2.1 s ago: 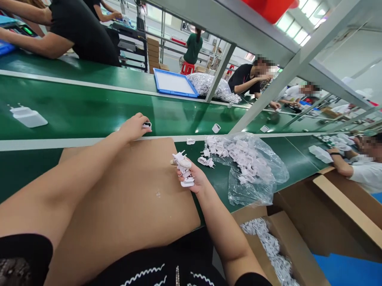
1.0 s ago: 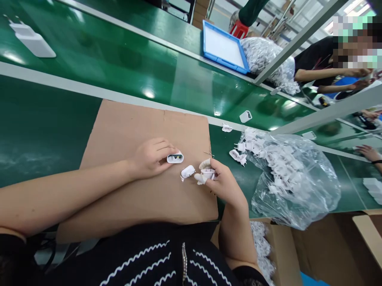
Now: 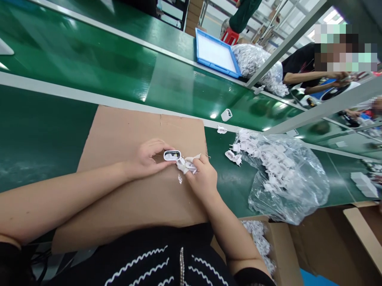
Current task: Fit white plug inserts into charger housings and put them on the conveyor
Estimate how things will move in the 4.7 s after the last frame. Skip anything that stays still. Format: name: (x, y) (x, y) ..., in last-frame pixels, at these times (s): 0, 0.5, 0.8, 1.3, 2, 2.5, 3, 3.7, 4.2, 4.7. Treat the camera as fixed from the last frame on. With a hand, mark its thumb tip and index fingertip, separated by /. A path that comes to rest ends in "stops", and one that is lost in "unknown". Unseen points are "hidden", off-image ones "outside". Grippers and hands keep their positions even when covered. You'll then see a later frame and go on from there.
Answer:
white charger housing: (172, 156) (167, 165) (159, 165) (159, 166) (170, 171) (159, 91) (118, 84) stops
white charger housing: (226, 115) (226, 115) (226, 115) (226, 115) (226, 115) (226, 115) (193, 103) (207, 144) (177, 165) (180, 164)
handful of white plug inserts: (188, 165) (190, 163) (185, 162) (184, 163) (188, 160) (207, 159) (200, 156) (199, 153) (198, 158) (196, 162)
left hand: (176, 161)/(178, 154) (176, 170)/(179, 159) (176, 169)/(176, 160) (175, 169)/(181, 156) (175, 168)/(176, 162) (161, 99)/(156, 96) (185, 109)/(186, 98) (184, 106)/(204, 128) (188, 169)/(183, 157) (184, 170)/(183, 163)
right hand: (185, 167)/(185, 161) (186, 164)/(183, 156) (182, 164)/(178, 157) (182, 165)/(179, 162) (179, 163)/(178, 155) (203, 155)/(201, 147) (195, 158)/(196, 146) (196, 157)/(194, 144) (195, 158)/(194, 145) (197, 162)/(193, 154)

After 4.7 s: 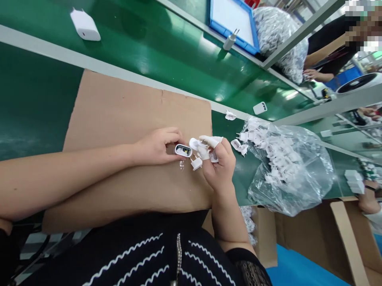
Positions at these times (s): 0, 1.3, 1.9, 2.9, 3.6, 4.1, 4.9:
white charger housing: (183, 150) (185, 152) (179, 159) (175, 162) (181, 116) (171, 95) (146, 45)
white charger housing: (260, 108) (260, 108) (260, 108) (260, 108) (260, 108) (260, 108) (180, 125)
handful of white plug inserts: (203, 149) (193, 148) (194, 151) (201, 164) (225, 129) (229, 125) (221, 139)
left hand: (187, 157)/(187, 149) (186, 158)/(185, 147) (186, 160)/(185, 152) (183, 183)/(179, 156) (186, 121)/(181, 111) (180, 67)/(174, 34) (181, 118)/(194, 122)
right hand: (203, 149)/(199, 140) (193, 154)/(183, 149) (191, 153)/(186, 148) (180, 177)/(196, 152) (222, 125)/(226, 114) (223, 122)/(229, 115) (216, 142)/(221, 132)

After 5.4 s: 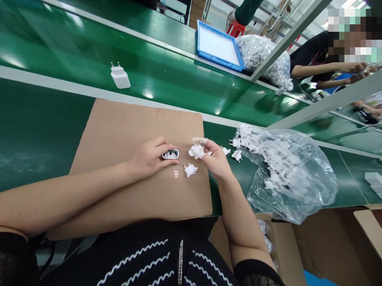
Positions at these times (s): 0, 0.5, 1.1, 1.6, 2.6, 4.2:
white charger housing: (171, 154) (175, 153) (167, 153) (169, 153) (170, 157) (153, 79)
handful of white plug inserts: (198, 151) (196, 149) (186, 158) (187, 157) (186, 159) (220, 141)
left hand: (179, 162)/(176, 151) (177, 160)/(180, 155) (177, 159)/(177, 155) (180, 162)/(177, 158) (179, 162)/(181, 148) (192, 178)/(195, 166)
right hand: (192, 151)/(193, 140) (190, 149)/(194, 143) (182, 156)/(178, 151) (182, 154)/(181, 150) (186, 158)/(185, 160) (218, 137)/(218, 136)

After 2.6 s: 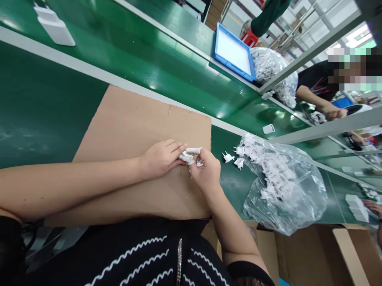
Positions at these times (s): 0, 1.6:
white charger housing: (184, 156) (176, 75)
handful of white plug inserts: (193, 159) (228, 146)
left hand: (186, 161)/(189, 147) (197, 178)/(201, 168)
right hand: (194, 158)/(193, 160) (228, 143)/(227, 141)

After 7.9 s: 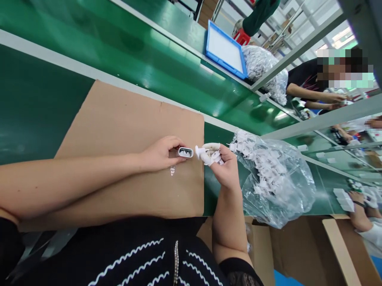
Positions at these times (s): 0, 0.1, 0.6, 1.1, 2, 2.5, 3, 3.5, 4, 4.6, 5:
white charger housing: (186, 153) (187, 152) (187, 152) (184, 151) (196, 161) (234, 95) (236, 87) stops
handful of white plug inserts: (208, 156) (208, 156) (211, 150) (198, 155) (197, 152) (233, 146) (230, 140) (193, 142) (195, 143) (195, 145) (194, 146)
left hand: (187, 159)/(189, 150) (187, 159)/(189, 151) (188, 163)/(188, 147) (188, 159)/(186, 154) (190, 157)/(186, 152) (185, 87)/(171, 80) unknown
right hand: (200, 155)/(202, 148) (200, 157)/(202, 149) (204, 151)/(206, 144) (193, 154)/(190, 146) (195, 152)/(193, 143) (233, 152)/(232, 144) (226, 145)/(229, 136) (188, 147)/(191, 136) (192, 148)/(195, 143) (190, 149)/(198, 150) (189, 149)/(194, 147)

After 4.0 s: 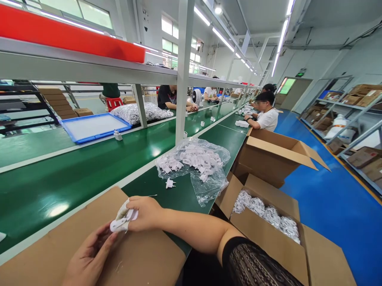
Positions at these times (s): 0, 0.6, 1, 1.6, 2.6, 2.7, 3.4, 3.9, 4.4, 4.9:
left hand: (114, 232)/(113, 225) (111, 230)/(112, 230) (112, 231)/(111, 235) (111, 231)/(112, 229) (114, 233)/(119, 231) (114, 233)/(120, 230) (111, 234)/(120, 235) (115, 235)/(119, 236) (115, 236)/(119, 237) (111, 231)/(113, 234)
right hand: (125, 227)/(123, 221) (124, 230)/(129, 223) (123, 232)/(124, 225) (124, 227)/(124, 220) (127, 226)/(124, 221) (126, 227)/(123, 222) (129, 227)/(122, 223) (127, 232)/(121, 228) (127, 232)/(122, 229) (126, 234)/(125, 226)

